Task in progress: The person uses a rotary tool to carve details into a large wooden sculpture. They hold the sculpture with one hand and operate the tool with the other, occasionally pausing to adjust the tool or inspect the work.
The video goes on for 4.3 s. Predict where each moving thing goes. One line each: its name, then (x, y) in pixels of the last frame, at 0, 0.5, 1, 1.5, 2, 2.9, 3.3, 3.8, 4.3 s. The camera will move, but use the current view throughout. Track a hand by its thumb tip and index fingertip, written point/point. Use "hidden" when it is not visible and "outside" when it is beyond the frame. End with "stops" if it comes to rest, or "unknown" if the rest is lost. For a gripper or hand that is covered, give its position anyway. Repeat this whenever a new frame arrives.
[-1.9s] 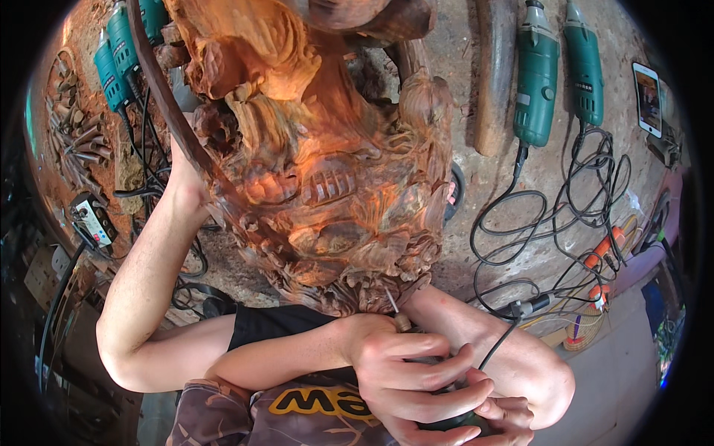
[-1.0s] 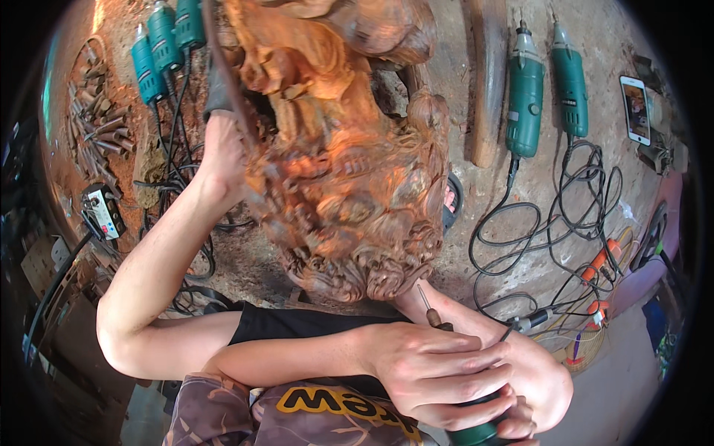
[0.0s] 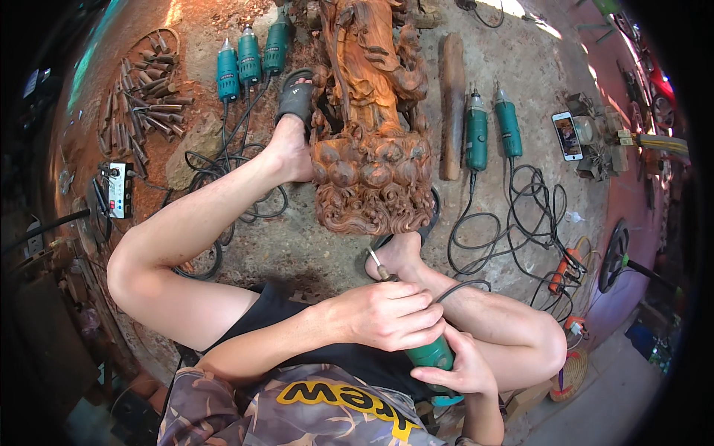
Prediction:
dark green rotary tool: (424, 340) (625, 323) (518, 301) (505, 288) (511, 278) (520, 293) stops
carved wooden sculpture: (368, 106) (368, 106) (392, 83) (375, 75) (368, 78) (365, 82) (368, 83) stops
left hand: (415, 323)/(442, 318) (345, 252)/(356, 237) (434, 221)/(449, 213) (415, 208)/(422, 200) (411, 208)/(425, 201) (416, 204)/(423, 197) (417, 206)/(424, 197) (419, 205)/(426, 199) (414, 214)/(421, 205)
right hand: (413, 381)/(419, 323) (608, 344)/(626, 298) (510, 289)/(515, 287) (499, 279)/(504, 281) (505, 272)/(512, 277) (532, 328)/(530, 312) outside unknown

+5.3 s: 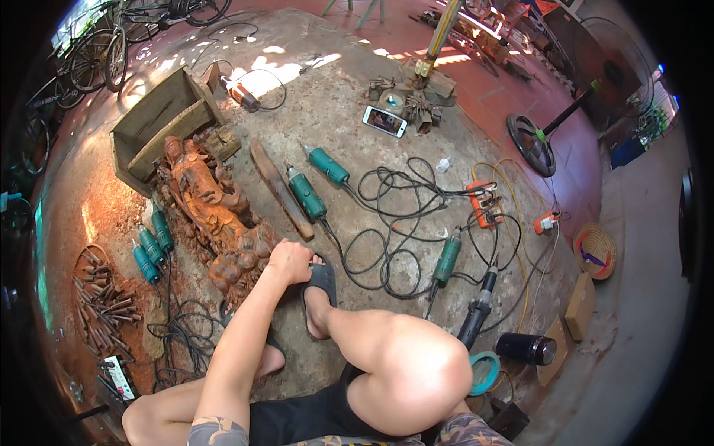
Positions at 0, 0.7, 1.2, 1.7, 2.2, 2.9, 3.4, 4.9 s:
carved wooden sculpture: (215, 217) (212, 223) (204, 232) (204, 235) (199, 234) (206, 232) (208, 228) (211, 226)
left hand: (304, 269)/(306, 261) (296, 275)/(298, 270) (298, 271)/(300, 266) (294, 274)/(296, 266) (295, 273)/(297, 267) (295, 274)/(297, 266) (296, 274)/(298, 266) (320, 280)/(322, 273)
right hand: (334, 317)/(329, 313) (363, 335)/(358, 323) (497, 230)/(497, 200) (545, 325)/(554, 303) (425, 309)/(421, 296) (396, 321)/(389, 313) (386, 332)/(377, 326) (336, 218)/(341, 208)

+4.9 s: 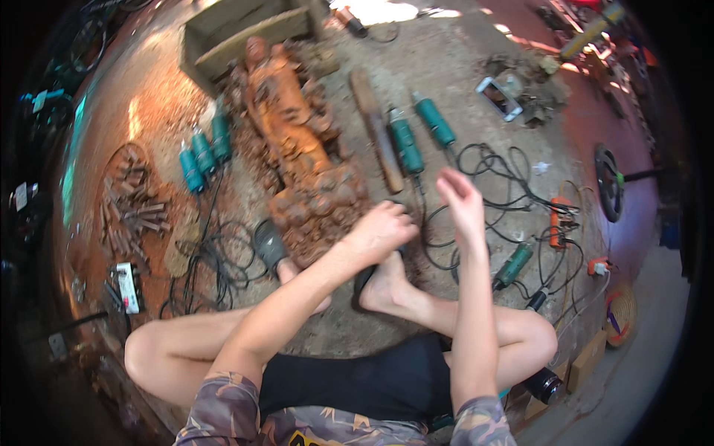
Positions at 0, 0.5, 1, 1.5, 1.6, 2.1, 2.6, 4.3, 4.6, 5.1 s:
large teal rotary tool: (405, 142) (406, 141) (446, 304) (416, 283) (411, 274) (409, 265) (406, 255) stops
left hand: (397, 243)/(401, 236) (413, 299)/(428, 289) (432, 294)/(453, 283) (407, 280)/(418, 262) (403, 270)/(412, 255) (406, 259)/(413, 245) (405, 255)/(413, 238) (403, 257)/(409, 240) stops
right hand: (437, 183)/(442, 173) (399, 150)/(415, 149) (462, 370)/(466, 298) (445, 347)/(444, 306) (431, 349)/(438, 287) (439, 346)/(452, 286) (444, 332)/(456, 278) (445, 340)/(456, 280) (452, 341)/(455, 281) (439, 345)/(450, 279)

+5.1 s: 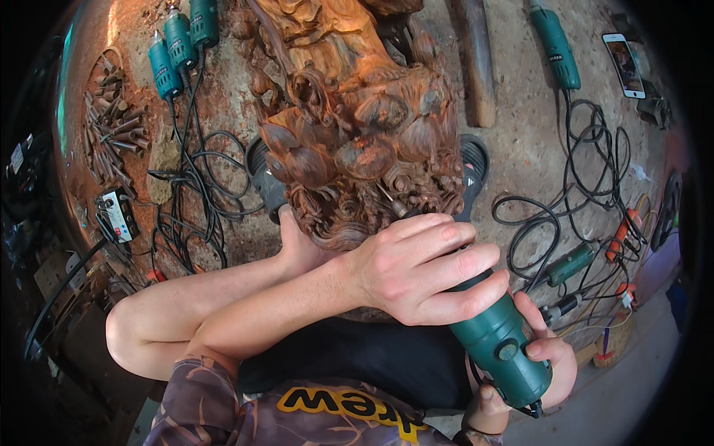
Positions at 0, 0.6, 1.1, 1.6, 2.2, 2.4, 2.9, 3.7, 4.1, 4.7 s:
large teal rotary tool: (491, 332) (494, 328) (486, 338) (491, 336) (492, 337) (490, 344) (486, 347) (502, 363) (507, 328) (515, 323)
left hand: (473, 284)/(496, 272) (472, 282)/(499, 270) (474, 282)/(495, 283) (485, 282)/(504, 285) (478, 287)/(498, 279) (477, 292)/(494, 284) (474, 292)/(489, 283) (496, 323)/(525, 326) (491, 289)/(520, 288) (495, 281)/(528, 277)
right hand: (464, 401)/(521, 348) (477, 398)/(518, 347) (464, 396)/(510, 362) (473, 402)/(521, 357) (476, 408)/(521, 347) (477, 415)/(520, 349) (480, 421)/(510, 341) (516, 403)/(508, 318) (489, 400)/(538, 357) (497, 392)/(545, 350)

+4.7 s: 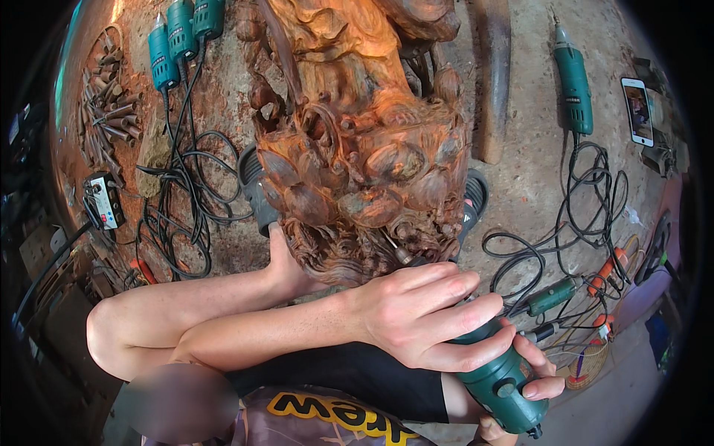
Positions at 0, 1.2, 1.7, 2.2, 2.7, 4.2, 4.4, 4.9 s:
large teal rotary tool: (491, 366) (520, 408) (474, 390) (476, 390) (478, 392) (487, 363) stops
left hand: (478, 326)/(509, 331) (510, 393)/(540, 371) (480, 338)/(494, 350) (480, 332)/(492, 342) (475, 342)/(493, 346) (478, 326)/(509, 328) (477, 320)/(506, 322) (478, 319)/(508, 318)
right hand: (467, 421)/(515, 392) outside/(562, 415) (450, 439)/(510, 424) (440, 437)/(508, 425) (436, 432)/(516, 419) (460, 417)/(511, 402) (454, 427)/(520, 390) (453, 436)/(522, 392)

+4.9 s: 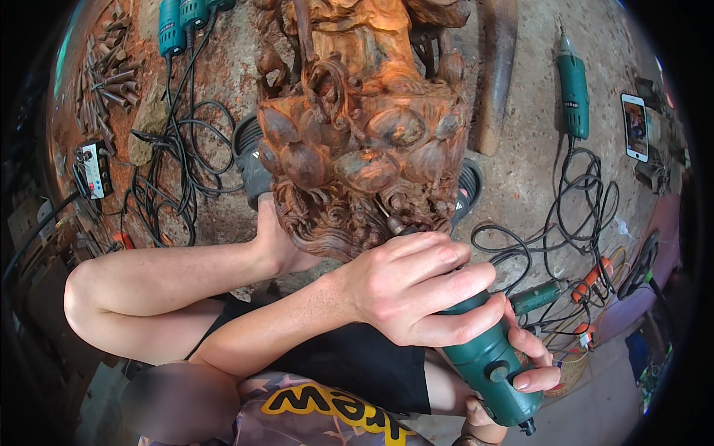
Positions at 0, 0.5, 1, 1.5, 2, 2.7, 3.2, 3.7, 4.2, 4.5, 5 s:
large teal rotary tool: (482, 348) (503, 366) (495, 351) (504, 350) (509, 353) (495, 357) (505, 361) (508, 361) (516, 364) (516, 367) (515, 377)
left hand: (470, 302)/(501, 299) (495, 324)/(522, 321) (478, 307)/(514, 298) (486, 303)/(517, 296) (487, 309)/(517, 298) (478, 313)/(516, 310) (488, 319)/(524, 310) (490, 319)/(527, 309) (494, 322)/(530, 311) (492, 332)/(527, 311) (494, 341)/(526, 318)
right hand: (438, 427)/(511, 382) (466, 434)/(538, 389) (458, 427)/(536, 382) (474, 427)/(546, 374) (472, 429)/(549, 380) (455, 425)/(535, 389) (465, 430)/(547, 387) (469, 432)/(553, 384) (496, 417)/(556, 381) (501, 420)/(560, 387) (485, 435)/(553, 398)

